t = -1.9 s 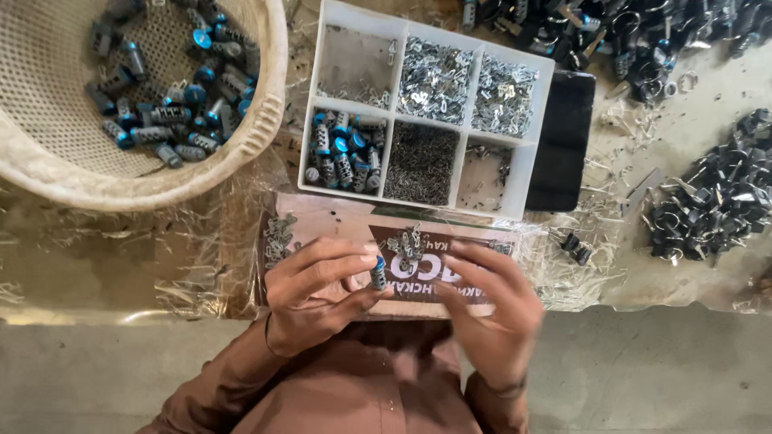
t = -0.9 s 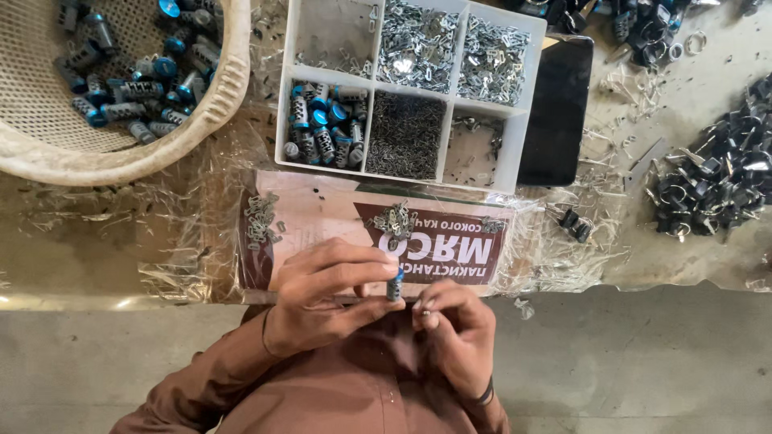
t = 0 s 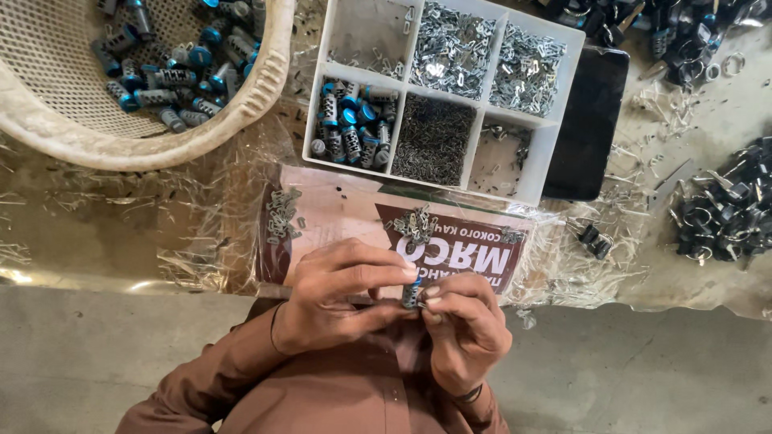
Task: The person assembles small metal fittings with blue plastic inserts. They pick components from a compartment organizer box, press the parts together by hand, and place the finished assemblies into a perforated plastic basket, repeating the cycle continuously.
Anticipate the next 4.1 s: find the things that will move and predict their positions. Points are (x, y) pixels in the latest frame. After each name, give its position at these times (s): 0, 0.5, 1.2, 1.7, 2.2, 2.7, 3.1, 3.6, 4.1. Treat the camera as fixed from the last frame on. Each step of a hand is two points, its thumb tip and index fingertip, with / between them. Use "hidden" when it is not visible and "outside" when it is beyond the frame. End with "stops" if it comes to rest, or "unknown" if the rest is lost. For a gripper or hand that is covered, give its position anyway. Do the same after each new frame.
grey lock cylinder with blue cap: (411, 293) (410, 310) (394, 285) (410, 304) (415, 304) (414, 306) (414, 297) (419, 301) (424, 317)
left hand: (399, 310)/(408, 275) (398, 320)/(409, 290) (389, 299)/(391, 266) (400, 325)/(408, 285) (400, 316)/(413, 286) (403, 319)/(414, 289) (410, 315)/(413, 281) (413, 318)/(421, 286) (412, 336)/(423, 297)
right hand: (423, 302)/(432, 299) (416, 317)/(427, 304) (389, 309)/(398, 289) (413, 323)/(418, 311) (420, 310)/(432, 307) (452, 287)/(483, 271) (421, 300)/(489, 261) (417, 315)/(430, 298) (427, 326)/(433, 318)

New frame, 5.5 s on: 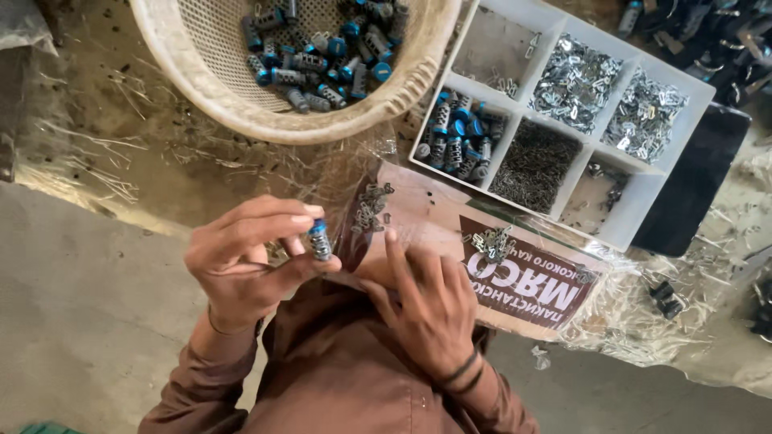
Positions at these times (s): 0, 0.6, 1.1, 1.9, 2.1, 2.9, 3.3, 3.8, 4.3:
grey lock cylinder with blue cap: (320, 241) (460, 306) (474, 321) (485, 302) (498, 299) (497, 306) (486, 303) hidden hidden
black-headed keys on ring: (665, 299) (665, 299) (665, 299) (665, 299) (667, 319) (514, 310) (518, 312) hidden hidden
left hand: (335, 261)/(310, 221) (451, 323)/(460, 288) (459, 332)/(478, 301) (464, 308)/(487, 292) (478, 301)/(504, 285) (486, 307)/(512, 293) (466, 303)/(474, 281) (445, 261)/(445, 237) (461, 257)/(459, 232)
right hand: (369, 284)/(392, 235) (484, 319)/(495, 317) (478, 321)/(494, 323) (653, 307)/(685, 308) (650, 311)/(670, 310) (503, 314)/(512, 300) (508, 315)/(516, 297) (688, 296)/(729, 277) outside

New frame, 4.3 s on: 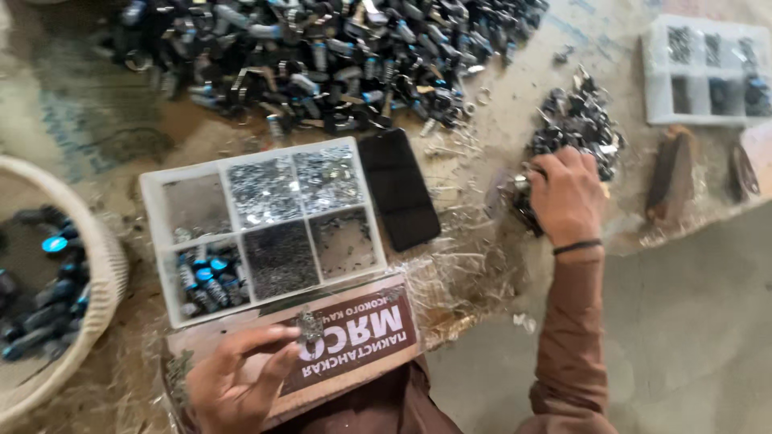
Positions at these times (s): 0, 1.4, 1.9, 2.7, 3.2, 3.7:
grey lock cylinder with blue cap: hidden hidden hidden (262, 256) (272, 274) (276, 273)
left hand: (294, 349)/(278, 332) (219, 268)/(215, 246) (256, 286)/(256, 273) (270, 270)/(247, 236) (282, 284)/(256, 248) (284, 285)/(262, 249)
right hand: (533, 177)/(536, 168) (444, 256)/(444, 244) (396, 301)/(402, 279) (287, 247)/(286, 239) (289, 253)/(288, 251) (291, 256)/(293, 252)

